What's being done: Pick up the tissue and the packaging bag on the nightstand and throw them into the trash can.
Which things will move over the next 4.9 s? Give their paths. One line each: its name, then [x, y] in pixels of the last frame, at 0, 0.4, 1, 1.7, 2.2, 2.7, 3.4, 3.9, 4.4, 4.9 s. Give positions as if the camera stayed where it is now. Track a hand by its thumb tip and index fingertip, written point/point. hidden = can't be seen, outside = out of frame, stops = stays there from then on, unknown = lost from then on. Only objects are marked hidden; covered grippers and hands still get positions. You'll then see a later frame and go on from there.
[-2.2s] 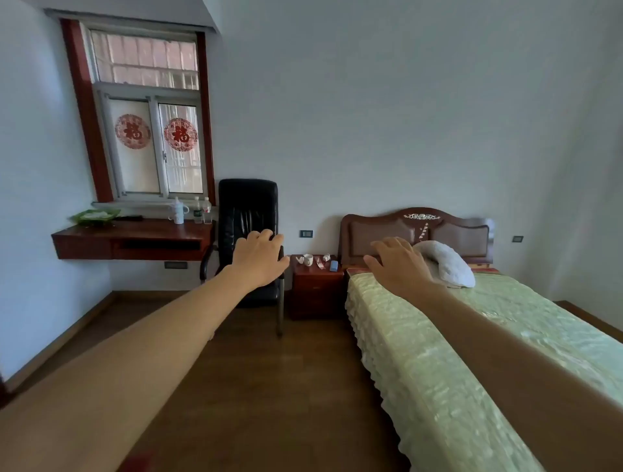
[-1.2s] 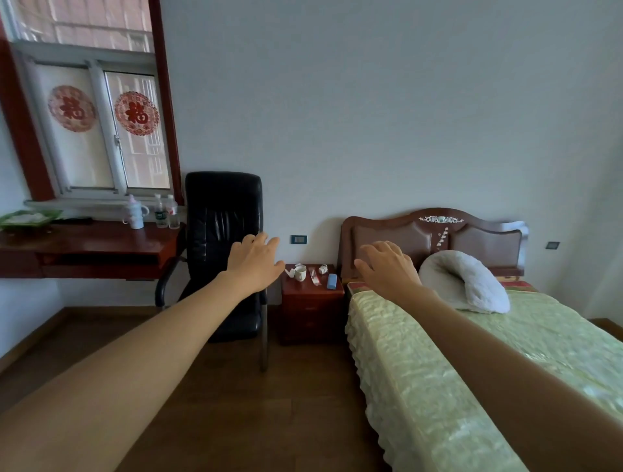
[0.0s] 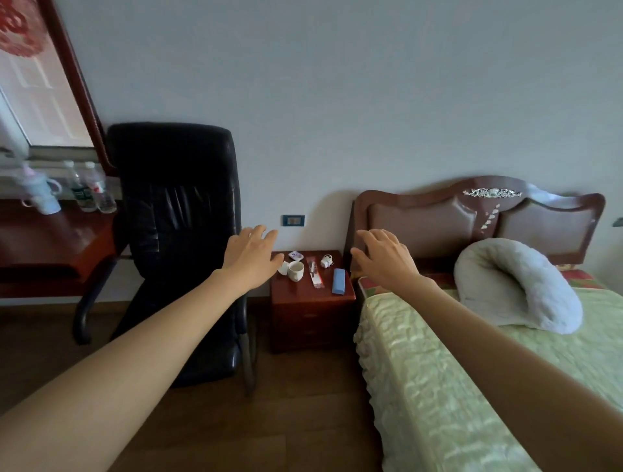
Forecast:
crumpled white tissue: [283, 268] [283, 268] [283, 268] [283, 268] [283, 268] [286, 267] [278, 264] [291, 225] [334, 223] [372, 284]
long red packaging bag: [315, 273] [315, 273] [315, 273] [315, 273] [315, 273] [313, 272] [313, 275] [324, 242] [371, 250] [407, 354]
left hand: [281, 251]/[273, 229] [284, 237]/[277, 225] [291, 241]/[287, 231] [291, 245]/[286, 241] [282, 262]/[280, 256] [284, 272]/[287, 261] [283, 266]/[278, 260] [296, 228]/[293, 221] [335, 227]/[341, 220] [366, 292]/[382, 283]
right hand: [355, 247]/[360, 230] [336, 233]/[341, 224] [335, 239]/[340, 234] [335, 248]/[338, 247] [317, 261]/[320, 261] [312, 268]/[315, 266] [308, 271]/[314, 269] [320, 239]/[325, 237] [359, 244]/[369, 243] [385, 333]/[401, 345]

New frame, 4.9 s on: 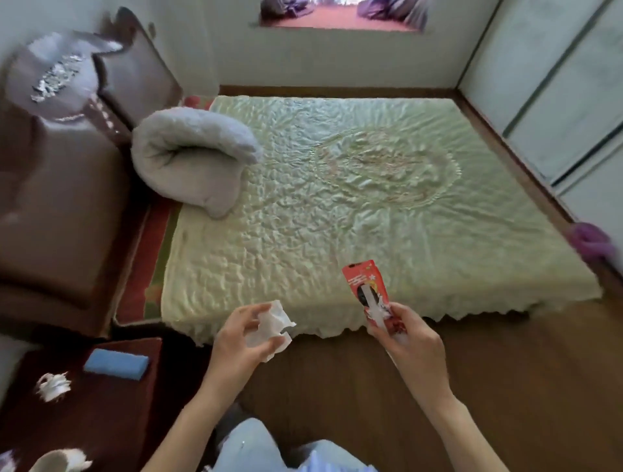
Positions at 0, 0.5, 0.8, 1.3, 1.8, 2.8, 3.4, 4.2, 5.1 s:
crumpled white tissue: [272, 326] [490, 322] [569, 295] outside outside outside outside [604, 219] [605, 213]
long red packaging bag: [375, 304] [586, 399] outside outside outside outside outside outside [612, 218]
left hand: [286, 340]/[278, 308] [486, 340]/[500, 312] [564, 312]/[575, 289] outside outside outside outside [600, 224]/[589, 223] [603, 213]/[594, 212]
right hand: [369, 327]/[382, 310] [590, 418]/[603, 405] outside outside outside outside outside outside [616, 213]/[611, 212]

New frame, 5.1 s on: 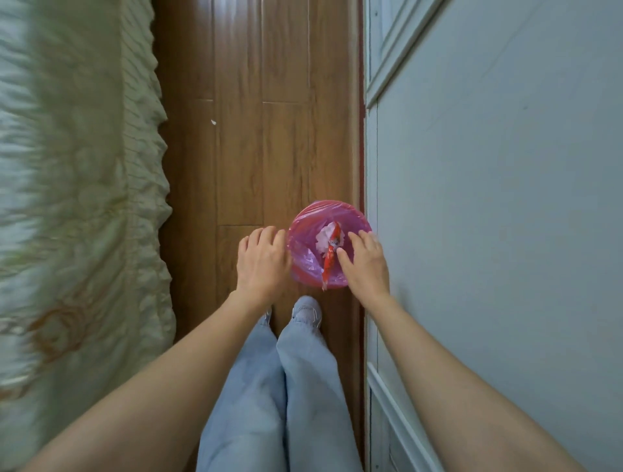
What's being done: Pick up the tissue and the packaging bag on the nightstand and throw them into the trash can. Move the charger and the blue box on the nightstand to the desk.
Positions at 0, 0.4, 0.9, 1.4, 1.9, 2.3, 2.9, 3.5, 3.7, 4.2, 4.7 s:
left hand: [286, 249]/[281, 234] [92, 367]/[68, 318] unknown
right hand: [342, 246]/[352, 232] [224, 312]/[238, 261] unknown

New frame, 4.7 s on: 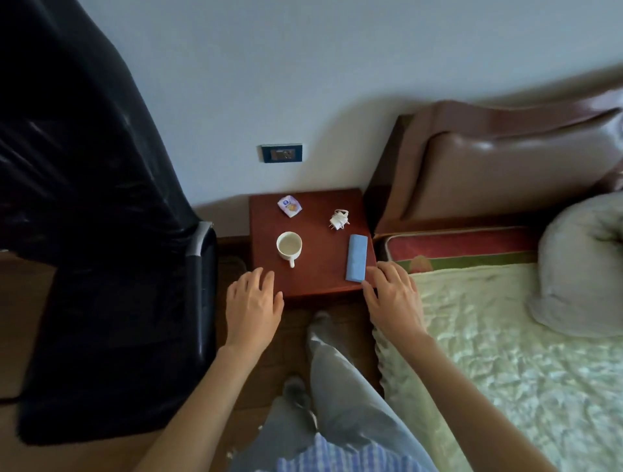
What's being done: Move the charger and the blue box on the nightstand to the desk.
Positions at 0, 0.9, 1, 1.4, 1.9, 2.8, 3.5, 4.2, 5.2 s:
white charger with wrapped cable: [339, 219] [339, 219] [339, 219] [339, 219] [339, 219] [339, 218] [304, 164] [280, 272] outside
long blue box: [356, 258] [356, 258] [356, 258] [356, 258] [357, 248] [364, 248] [376, 199] [356, 209] outside
left hand: [276, 298]/[267, 279] [318, 233]/[320, 222] [320, 232]/[322, 221] [326, 228]/[329, 216] [331, 232]/[340, 209] [339, 228]/[344, 213] [310, 181]/[312, 152] [298, 279]/[274, 254] outside
right hand: [369, 282]/[373, 276] [352, 255]/[362, 247] [348, 258]/[359, 250] [346, 257]/[370, 248] [347, 255]/[369, 249] [355, 256]/[378, 247] [370, 218]/[391, 191] [371, 229]/[362, 191] outside

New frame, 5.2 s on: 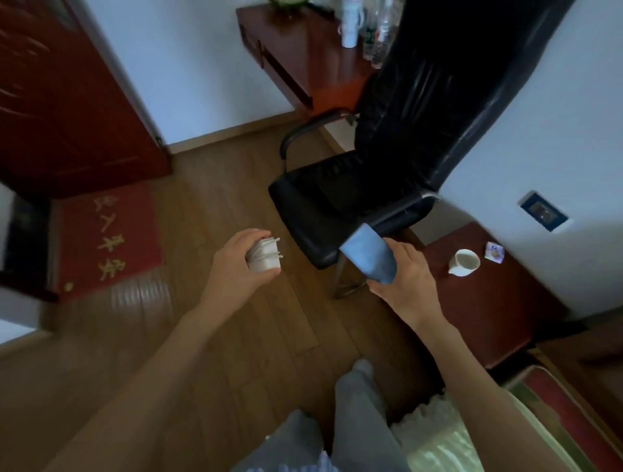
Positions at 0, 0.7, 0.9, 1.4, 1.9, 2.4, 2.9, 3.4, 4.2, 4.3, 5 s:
white charger with wrapped cable: [264, 254] [155, 210] [155, 167] [148, 114] [160, 61] [211, 23] [245, 14] [277, 3] [314, 16] stops
long blue box: [371, 254] [253, 186] [242, 150] [220, 104] [226, 75] [263, 45] [286, 40] [308, 40] [352, 61] stops
left hand: [280, 270]/[273, 234] [174, 217]/[159, 192] [173, 174]/[157, 152] [162, 120]/[150, 104] [170, 70]/[165, 53] [218, 32]/[216, 18] [249, 21]/[251, 12] [277, 11]/[285, 2] [313, 22]/[321, 16] stops
right hand: [369, 281]/[385, 241] [258, 206]/[259, 168] [247, 168]/[247, 132] [221, 117]/[223, 89] [222, 86]/[230, 62] [254, 49]/[268, 34] [278, 43]/[290, 29] [296, 38]/[311, 27] [344, 56]/[354, 48] [345, 57]/[354, 49] [340, 48]/[353, 46]

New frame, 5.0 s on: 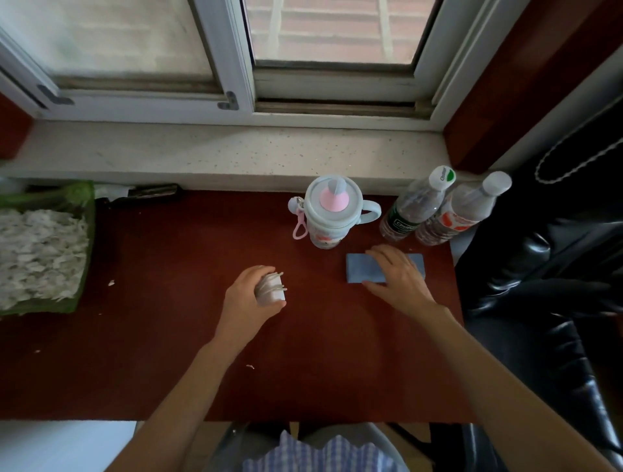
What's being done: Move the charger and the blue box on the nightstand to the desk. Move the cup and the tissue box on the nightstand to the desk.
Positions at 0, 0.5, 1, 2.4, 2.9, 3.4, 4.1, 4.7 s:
white charger with wrapped cable: [270, 289] [229, 300] [168, 293] [156, 218] [152, 221] [152, 221] hidden hidden
left hand: [285, 304]/[276, 269] [244, 316]/[237, 282] [184, 304]/[171, 275] [173, 229]/[154, 203] [207, 259]/[204, 237] [308, 433]/[314, 399] outside outside
right hand: [366, 283]/[370, 252] [296, 321]/[308, 289] [255, 310]/[265, 277] [256, 312]/[268, 283] [282, 310]/[296, 297] outside outside outside

